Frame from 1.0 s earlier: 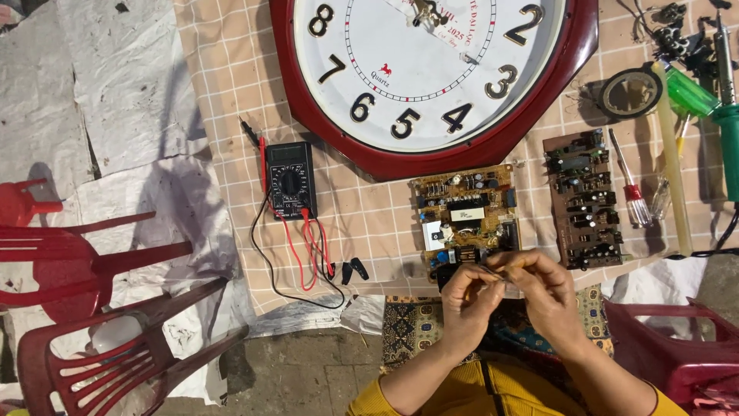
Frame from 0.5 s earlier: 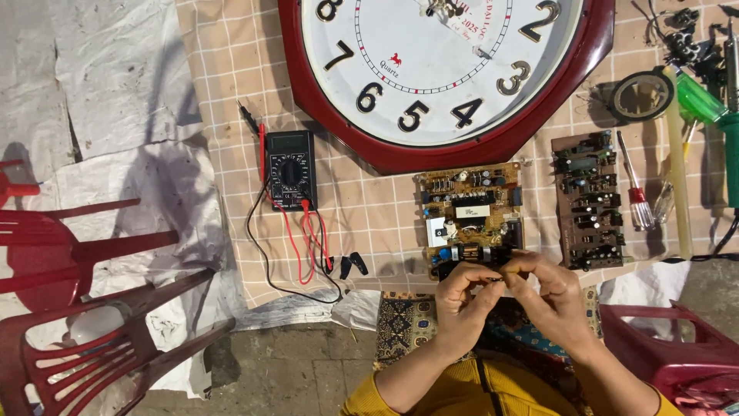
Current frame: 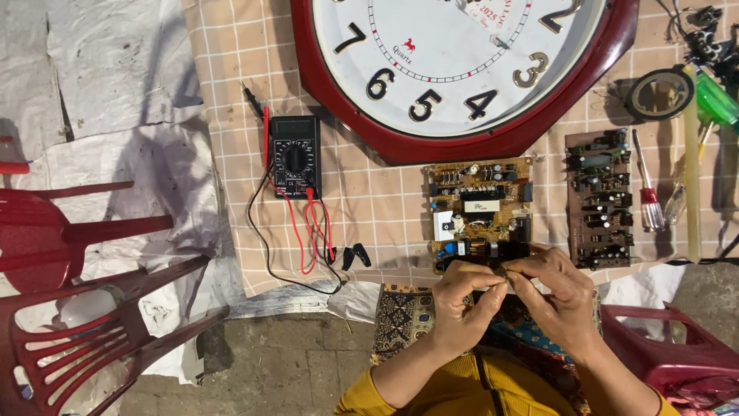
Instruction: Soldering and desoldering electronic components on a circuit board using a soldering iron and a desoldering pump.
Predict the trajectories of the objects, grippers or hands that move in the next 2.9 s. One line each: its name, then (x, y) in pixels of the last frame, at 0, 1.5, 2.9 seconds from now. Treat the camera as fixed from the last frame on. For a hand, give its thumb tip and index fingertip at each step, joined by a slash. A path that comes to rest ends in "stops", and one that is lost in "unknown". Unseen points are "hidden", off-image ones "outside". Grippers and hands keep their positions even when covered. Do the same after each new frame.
small dark electronic component: (505, 275) (529, 192) (533, 269)
left hand: (502, 286)/(499, 281) (460, 240)/(464, 231) (518, 271)/(526, 269)
right hand: (512, 277)/(510, 264) (537, 203)/(531, 201) (547, 283)/(562, 283)

